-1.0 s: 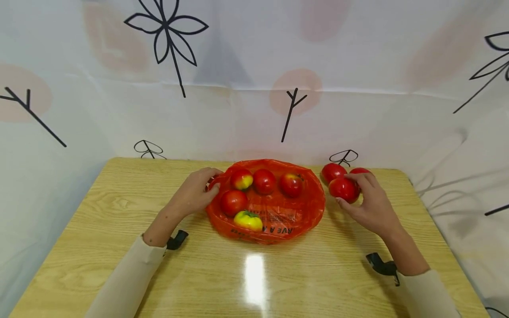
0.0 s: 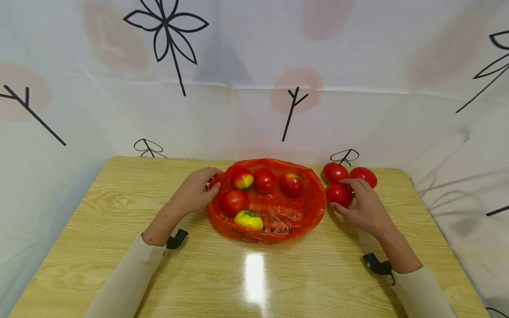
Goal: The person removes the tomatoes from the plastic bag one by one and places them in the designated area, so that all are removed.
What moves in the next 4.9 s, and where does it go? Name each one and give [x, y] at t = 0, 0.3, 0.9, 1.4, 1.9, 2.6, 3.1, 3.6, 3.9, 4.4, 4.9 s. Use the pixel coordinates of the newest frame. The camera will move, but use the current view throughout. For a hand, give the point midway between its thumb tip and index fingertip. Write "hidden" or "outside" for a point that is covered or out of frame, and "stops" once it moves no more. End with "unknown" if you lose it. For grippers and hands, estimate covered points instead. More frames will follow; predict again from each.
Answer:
right hand: [345, 196] [344, 196] [346, 193] [345, 187] [332, 189] [312, 195] [294, 201] [275, 213] [269, 219] [261, 225] [257, 231]

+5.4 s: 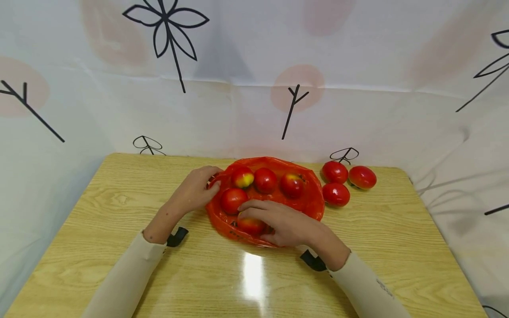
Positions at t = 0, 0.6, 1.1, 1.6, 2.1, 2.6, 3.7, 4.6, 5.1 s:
red tomato with a yellow-green top: [251, 223] [258, 217] [268, 210] [278, 204] [295, 201] [309, 199] [340, 195] [363, 191] [366, 194]
right hand: [255, 230] [263, 222] [272, 214] [282, 207] [299, 205] [313, 200] [346, 197] [371, 193] [374, 193]

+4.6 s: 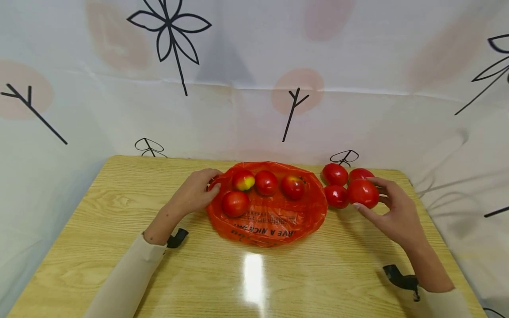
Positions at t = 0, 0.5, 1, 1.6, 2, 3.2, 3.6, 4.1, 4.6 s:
right hand: [371, 195] [374, 195] [375, 199] [375, 199] [377, 199] [370, 190] [362, 188] [350, 186] [335, 185]

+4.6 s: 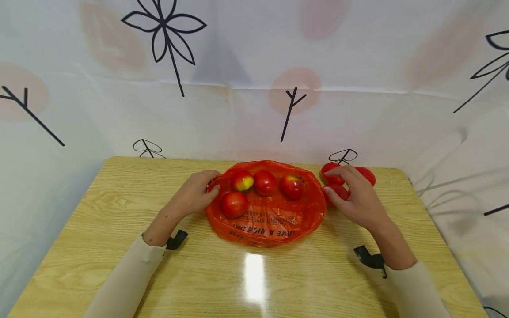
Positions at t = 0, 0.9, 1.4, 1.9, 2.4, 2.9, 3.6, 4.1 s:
right hand: [334, 185] [314, 188] [301, 196] [296, 193] [293, 189] [292, 193] [294, 185] [303, 184]

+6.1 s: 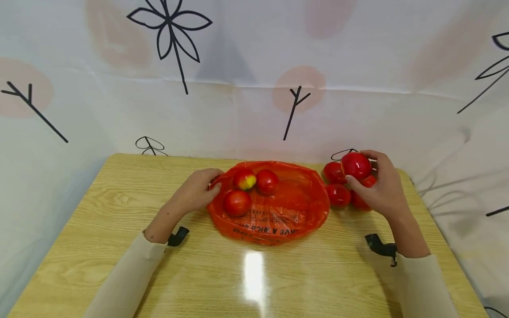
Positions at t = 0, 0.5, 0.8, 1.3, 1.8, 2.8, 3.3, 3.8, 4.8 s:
dark red tomato with a yellow spot: [355, 165] [367, 165] [375, 166] [385, 168] [394, 172] [394, 181] [390, 180] [388, 179] [386, 179]
right hand: [363, 166] [373, 164] [381, 164] [394, 165] [403, 169] [402, 178] [399, 178] [398, 177] [400, 165]

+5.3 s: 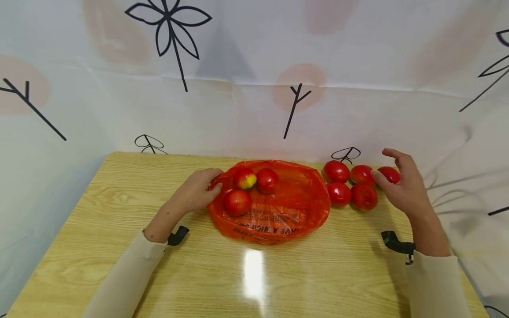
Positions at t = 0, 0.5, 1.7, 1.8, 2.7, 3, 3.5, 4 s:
right hand: [389, 160] [369, 161] [317, 177] [311, 180] [272, 199] [264, 202] [251, 207] [244, 211]

